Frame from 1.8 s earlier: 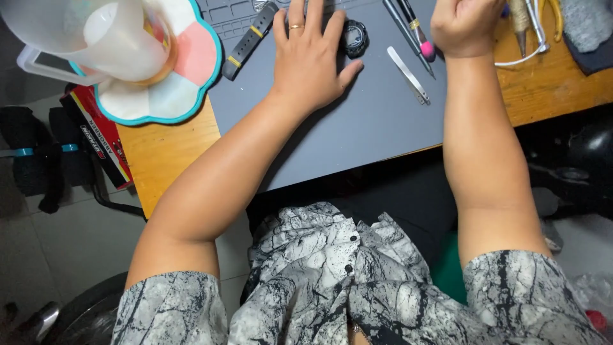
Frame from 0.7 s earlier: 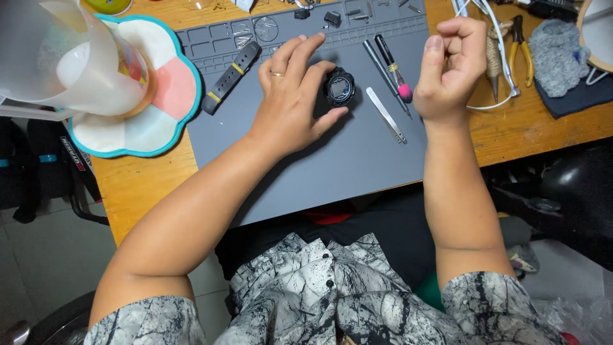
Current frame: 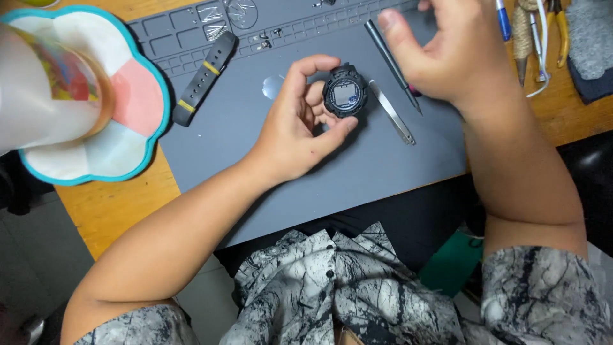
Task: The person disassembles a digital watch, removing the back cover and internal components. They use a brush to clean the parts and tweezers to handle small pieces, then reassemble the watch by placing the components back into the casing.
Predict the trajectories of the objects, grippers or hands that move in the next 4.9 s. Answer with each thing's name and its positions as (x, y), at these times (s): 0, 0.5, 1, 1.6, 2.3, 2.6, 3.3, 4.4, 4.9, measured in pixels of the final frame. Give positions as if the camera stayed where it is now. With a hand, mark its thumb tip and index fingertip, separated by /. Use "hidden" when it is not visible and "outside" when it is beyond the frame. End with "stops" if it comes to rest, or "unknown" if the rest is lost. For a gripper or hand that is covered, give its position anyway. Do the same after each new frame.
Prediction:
black digital watch case: (345, 93) (348, 113) (338, 138) (337, 148) (331, 128) stops
metal tweezers: (392, 112) (392, 112) (392, 112) (392, 112) (392, 112) (392, 112) (384, 117) (286, 77) (288, 86)
left hand: (352, 123)/(334, 69) (341, 121)/(343, 87) (346, 152)/(349, 118) (334, 159)/(346, 116) (330, 124)/(328, 94) (289, 89)/(289, 71) (296, 86)/(296, 83) (297, 89)/(295, 73) (297, 94)/(301, 83)
right hand: (399, 14)/(416, 4) (404, 15)/(407, 12) (416, 19)/(398, 20) (407, 47)/(404, 32) unknown

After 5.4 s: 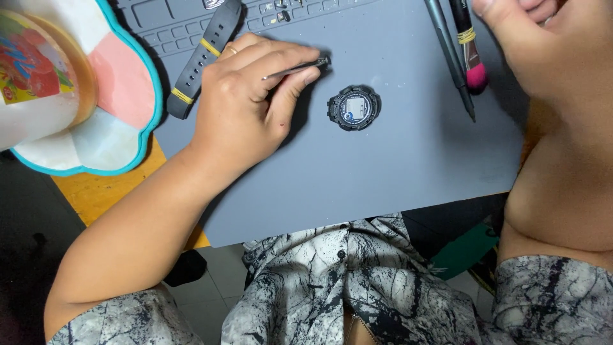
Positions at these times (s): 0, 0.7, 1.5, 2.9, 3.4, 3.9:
metal tweezers: (295, 69) (149, 114) (247, 38) (242, 50) (275, 60) (262, 86)
pink-bristled brush with black handle: (466, 36) (495, 60) (413, 10) hidden (467, 17) (453, 18)
small black watch push button: (326, 62) (331, 62) (339, 62) hidden (320, 54) hidden
left hand: (315, 67)/(317, 60) (270, 81)/(293, 76) (308, 57)/(317, 55) (298, 69)/(310, 74) (310, 61)/(317, 52) (305, 76)/(310, 53)
right hand: outside/(530, 29) (471, 7)/outside (443, 22)/(456, 1) (455, 76)/(470, 39) (471, 14)/(484, 18) unknown

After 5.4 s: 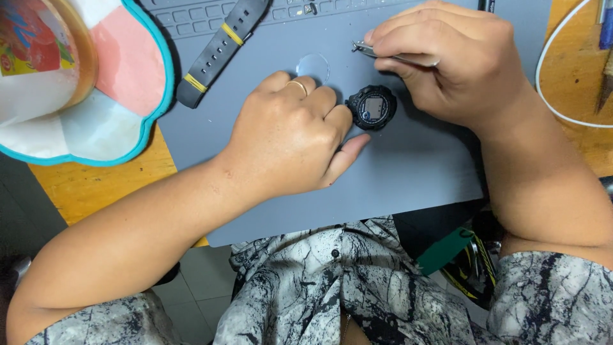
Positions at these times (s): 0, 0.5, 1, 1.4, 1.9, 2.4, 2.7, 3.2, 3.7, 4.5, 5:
black digital watch case: (372, 107) (372, 107) (375, 77) (373, 66) (376, 71) (374, 76) (373, 78) (374, 79) (374, 77) (369, 72) (375, 77)
metal tweezers: (397, 56) (413, 19) (473, 46) (542, 78) (530, 85) (504, 84) (491, 87) (489, 83) (494, 76) (506, 76) (498, 115)
small black watch push button: (356, 46) (370, 31) (395, 60) (421, 89) (405, 111) (388, 113) (381, 114) (380, 110) (381, 103) (381, 92) (382, 100)
left hand: (367, 137)/(326, 128) (361, 137)/(372, 71) (366, 109)/(380, 35) (361, 100)/(368, 18) (370, 109)/(386, 9) (384, 117)/(385, 45) (386, 106)/(372, 55) (381, 101)/(376, 54) (375, 96)/(380, 47) (382, 95)/(372, 53) (382, 101)/(380, 57)
right hand: (377, 52)/(379, 52) (401, 15)/(395, 20) unknown

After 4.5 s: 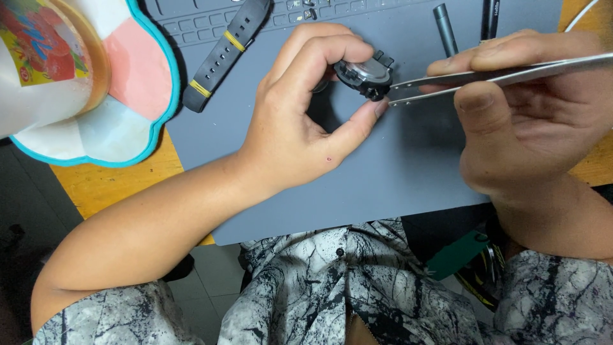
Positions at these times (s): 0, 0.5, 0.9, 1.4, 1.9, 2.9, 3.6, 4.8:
black digital watch case: (365, 75) (370, 80) (372, 82) (368, 84) (363, 84) (353, 114) hidden (371, 121)
metal tweezers: (500, 78) (490, 117) (490, 105) (487, 95) (475, 94) (559, 32) (487, 6) outside
left hand: (377, 97)/(366, 57) (378, 103)/(373, 61) (377, 109)/(377, 63) (376, 111)/(375, 63) (373, 111)/(371, 62) (350, 137)/(390, 87) (372, 134)/(409, 101) (355, 150)/(368, 155)
right hand: (468, 95)/(484, 59) (445, 124)/(476, 101) (454, 111)/(473, 89) (446, 106)/(459, 79) (438, 103)/(456, 81) (541, 46)/(560, 7) (474, 4)/(476, 7) outside/(384, 21)

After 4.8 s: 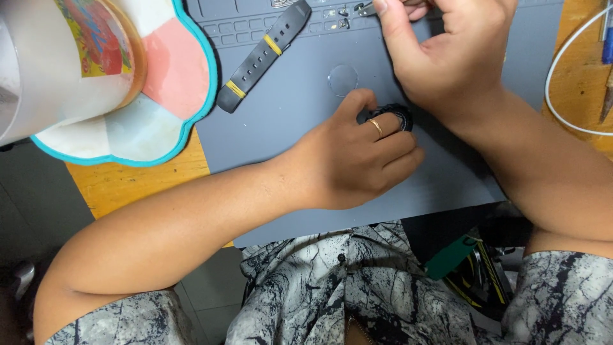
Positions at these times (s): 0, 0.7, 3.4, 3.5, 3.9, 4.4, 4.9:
metal tweezers: (375, 7) (472, 85) (388, 66) (390, 67) (399, 68) (398, 67) (408, 56)
pink-bristled brush with black handle: (502, 53) (502, 53) (502, 53) (502, 53) (502, 53) (502, 53) (562, 3)
small black watch push button: (360, 8) (426, 71) (426, 71) (426, 71) (430, 70) (436, 66) (460, 43)
left hand: (393, 145)/(402, 151) (417, 116)/(375, 134) (373, 74)/(362, 66) (378, 75)/(366, 67) (380, 64)/(371, 69) (384, 63)/(370, 67) (417, 64)/(410, 64)
right hand: outside/(415, 29) (454, 80)/(461, 79) unknown

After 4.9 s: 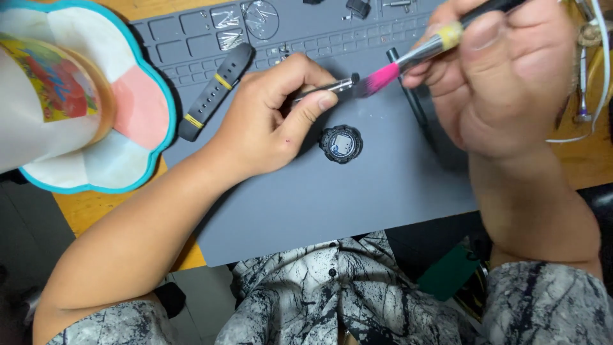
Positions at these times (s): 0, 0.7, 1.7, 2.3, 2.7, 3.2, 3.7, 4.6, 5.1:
metal tweezers: (324, 89) (324, 93) (331, 79) (330, 80) (334, 79) (334, 80) (328, 105) (330, 104) (332, 89)
pink-bristled brush with black handle: (443, 40) (453, 22) (417, 107) (419, 114) (435, 100) (427, 99) (448, 96) (467, 55) (428, 59)
small black watch push button: (354, 79) (352, 84) (347, 64) (345, 64) (348, 64) (347, 64) (362, 98) (359, 102) (344, 88)
left hand: (330, 96)/(330, 96) (330, 100)/(328, 100) (325, 91)/(322, 102) (326, 91)/(329, 101) (328, 93)/(329, 102) (327, 93)/(329, 102) (335, 111)/(330, 110) (330, 109)/(319, 110) (304, 93)/(306, 94)
right hand: (466, 24)/(452, 14) (454, 27)/(447, 16) (413, 118)/(435, 95) (418, 132)/(437, 110) (424, 129)/(448, 108) (421, 128)/(442, 108) (446, 106)/(463, 84) (465, 39)/(466, 40) (428, 48)/(433, 55)

